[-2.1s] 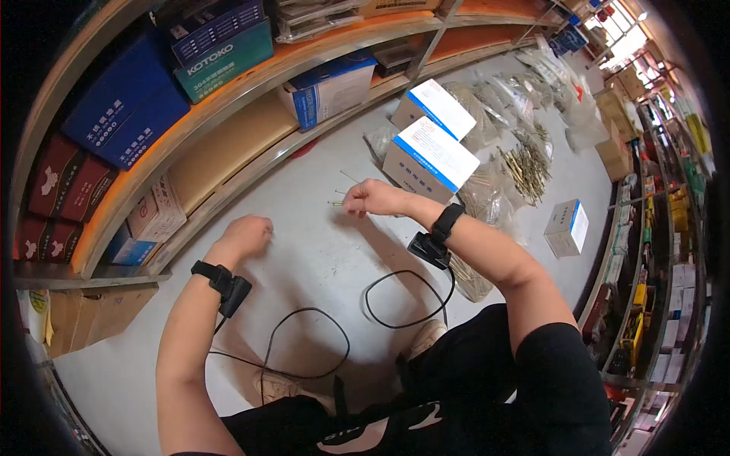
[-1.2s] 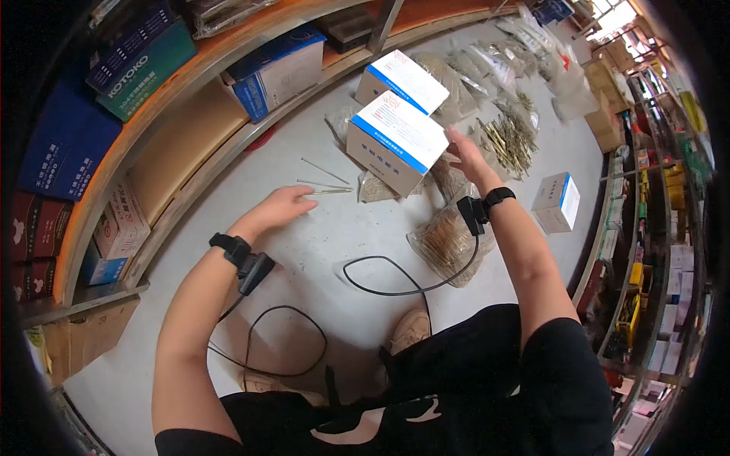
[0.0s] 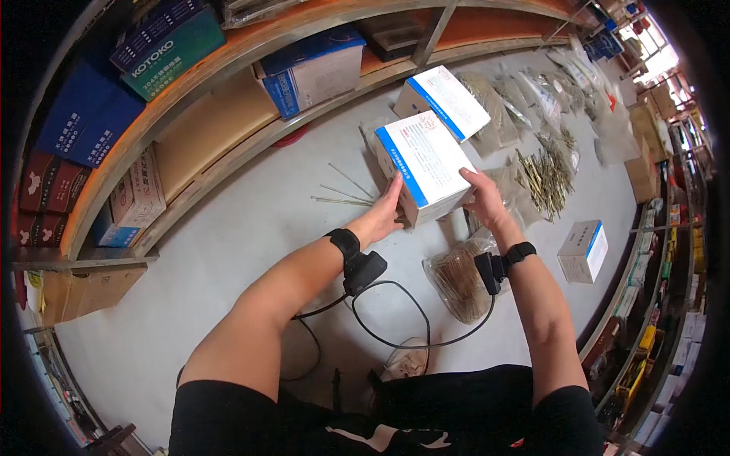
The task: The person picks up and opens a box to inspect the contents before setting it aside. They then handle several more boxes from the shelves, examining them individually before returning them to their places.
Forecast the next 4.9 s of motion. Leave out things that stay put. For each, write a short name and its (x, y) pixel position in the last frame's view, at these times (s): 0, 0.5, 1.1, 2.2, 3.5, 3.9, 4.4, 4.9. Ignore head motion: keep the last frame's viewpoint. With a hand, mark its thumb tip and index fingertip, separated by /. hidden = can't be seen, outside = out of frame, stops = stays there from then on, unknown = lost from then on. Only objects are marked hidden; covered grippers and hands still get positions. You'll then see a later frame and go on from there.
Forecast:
white meter carton with blue stripe: (422, 166) (378, 155) (243, 234) (254, 261) (248, 269) stops
left hand: (400, 172)/(403, 184) (359, 175)/(367, 180) (249, 252)/(225, 248) (217, 305)/(236, 279) (165, 272)/(164, 252) (171, 218)/(159, 190) (170, 195)/(159, 190) (188, 113)/(162, 106)
right hand: (468, 170)/(462, 164) (429, 176)/(424, 151) (283, 230)/(275, 231) (283, 250)/(291, 227) (210, 100)/(207, 87) (230, 91)/(229, 73) (228, 133)/(222, 113) (229, 134)/(227, 113)

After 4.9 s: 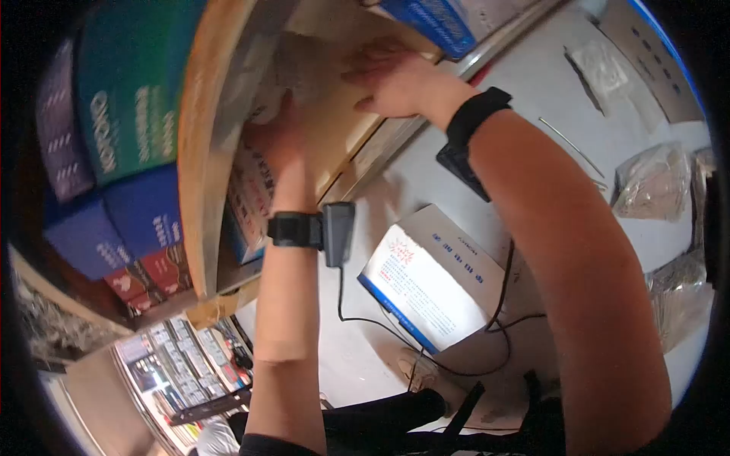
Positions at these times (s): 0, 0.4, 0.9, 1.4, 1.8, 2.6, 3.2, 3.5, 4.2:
pale carton with printed text: (279, 74) (284, 74) (260, 84) (263, 81) (267, 80) (260, 98) hidden hidden hidden
small white box with red print: (249, 194) (249, 194) (249, 194) (249, 194) (249, 194) (249, 194) (249, 194) (268, 228) (265, 226)
left hand: (285, 98)/(243, 107) (269, 93)/(244, 86) (251, 110)/(228, 101) (254, 91)/(227, 81) (251, 57)/(232, 77) (331, 203)/(316, 178) (290, 241)/(298, 236) (279, 235)/(291, 239) (291, 237)/(306, 238)
right hand: (365, 102)/(349, 71) (368, 105)/(355, 75) (368, 106)/(355, 78) (367, 108)/(354, 78) (367, 107)/(355, 78) (367, 105)/(354, 76) (300, 249)/(294, 204) (277, 231)/(277, 204) (280, 221)/(275, 200)

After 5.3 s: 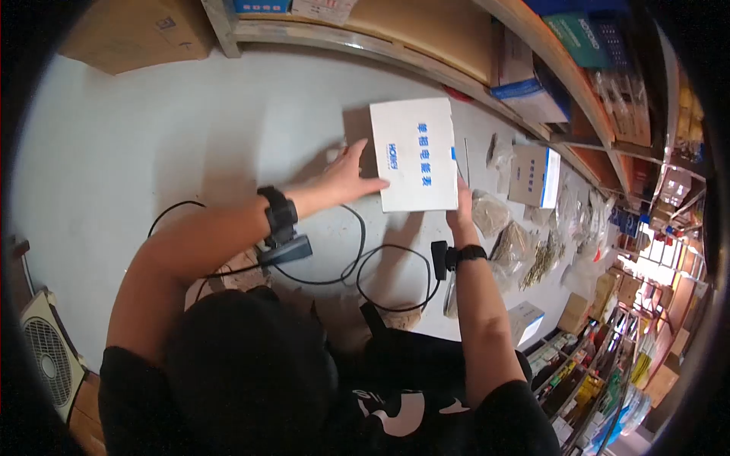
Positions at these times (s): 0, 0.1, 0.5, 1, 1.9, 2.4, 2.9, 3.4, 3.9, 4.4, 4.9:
white meter carton with blue stripe: (414, 154) (413, 154) (437, 138) (436, 129) (435, 77) (407, 16) (402, 9) (407, 11) (461, 33) (453, 16) (453, 13)
left hand: (378, 178)/(366, 143) (394, 180)/(385, 142) (415, 148)/(408, 125) (412, 111)/(412, 106) (402, 147)/(379, 68) (396, 55)/(367, 31) (364, 32)/(357, 37) (382, 53)/(381, 60) (437, 38)/(454, 12) (424, 25)/outside (425, 26)/outside
right hand: (456, 173)/(445, 165) (455, 169)/(445, 163) (482, 153)/(450, 155) (487, 148)/(451, 150) (490, 136)/(479, 113) (458, 40)/(463, 24) (445, 17)/(459, 6) (448, 28)/(453, 20) (458, 69)/(467, 52) (444, 58)/(444, 42) (445, 45)/(443, 33)

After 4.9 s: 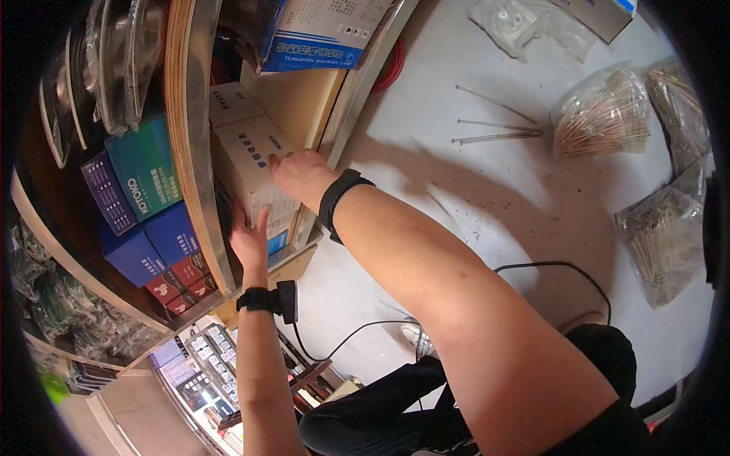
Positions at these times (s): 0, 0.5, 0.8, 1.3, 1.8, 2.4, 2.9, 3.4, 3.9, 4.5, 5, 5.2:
white meter carton with blue stripe: (253, 165) (252, 169) (260, 155) (271, 195) stops
blue and white halogen lamp box: (323, 34) (323, 34) (323, 34) (323, 34) (323, 34) (323, 34) (327, 7) (329, 12) (338, 10) (340, 23) (385, 146) (419, 234)
left hand: (268, 208)/(239, 197) (269, 209)/(241, 201) (268, 209)/(248, 208) (300, 215)/(264, 193) (313, 186)/(314, 171) (266, 108)/(266, 94) (261, 333)/(255, 310) (221, 443)/(215, 429) (260, 330)/(263, 282) (269, 75)/(300, 61) (370, 297)/(370, 205) (395, 304)/(439, 282)
right hand: (285, 174)/(280, 159) (287, 180)/(285, 172) (287, 187)/(287, 183) (320, 194)/(323, 189) unknown

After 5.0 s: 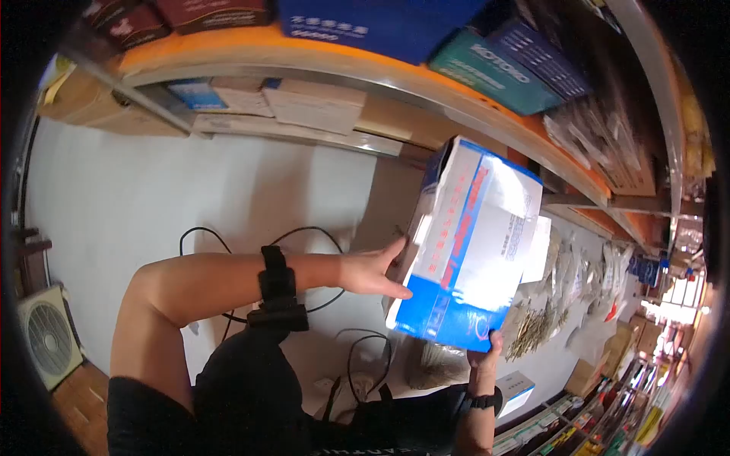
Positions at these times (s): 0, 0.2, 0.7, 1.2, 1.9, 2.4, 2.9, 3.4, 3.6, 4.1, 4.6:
blue and white halogen lamp box: (465, 243) (408, 273) (251, 223) (183, 210) (184, 208) (179, 210) (184, 217) (177, 218) (180, 210) (180, 209) (193, 202)
left hand: (411, 296)/(403, 234) (369, 302)/(369, 301) (221, 288)/(232, 277) (157, 268)/(165, 267) (175, 256)/(182, 253) (209, 253)/(200, 231) (238, 290)/(244, 275) (179, 265)/(159, 245) (197, 272)/(189, 249) (180, 254)/(177, 240) (159, 241)/(139, 227)
right hand: (496, 334)/(486, 315) (468, 350)/(462, 319) (332, 274)/(325, 228) (223, 231)/(223, 183) (234, 186)/(230, 180) (239, 186)/(239, 178) (237, 190)/(241, 185) (233, 218)/(222, 202) (239, 195)/(243, 190) (227, 243)/(207, 238) (253, 259)/(233, 240)

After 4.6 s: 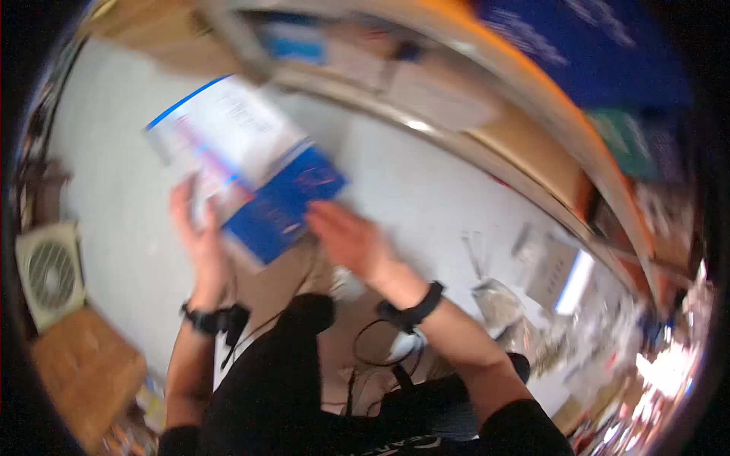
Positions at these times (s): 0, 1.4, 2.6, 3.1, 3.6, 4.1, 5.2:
left hand: (215, 201)/(190, 180) (311, 267)/(305, 261) (341, 248)/(343, 241) (580, 295)/(588, 292) (553, 223)/(560, 210) (545, 209)/(553, 195) (554, 313)/(555, 280)
right hand: (329, 242)/(312, 217) (332, 239)/(344, 209) (531, 322)/(528, 309) outside unknown

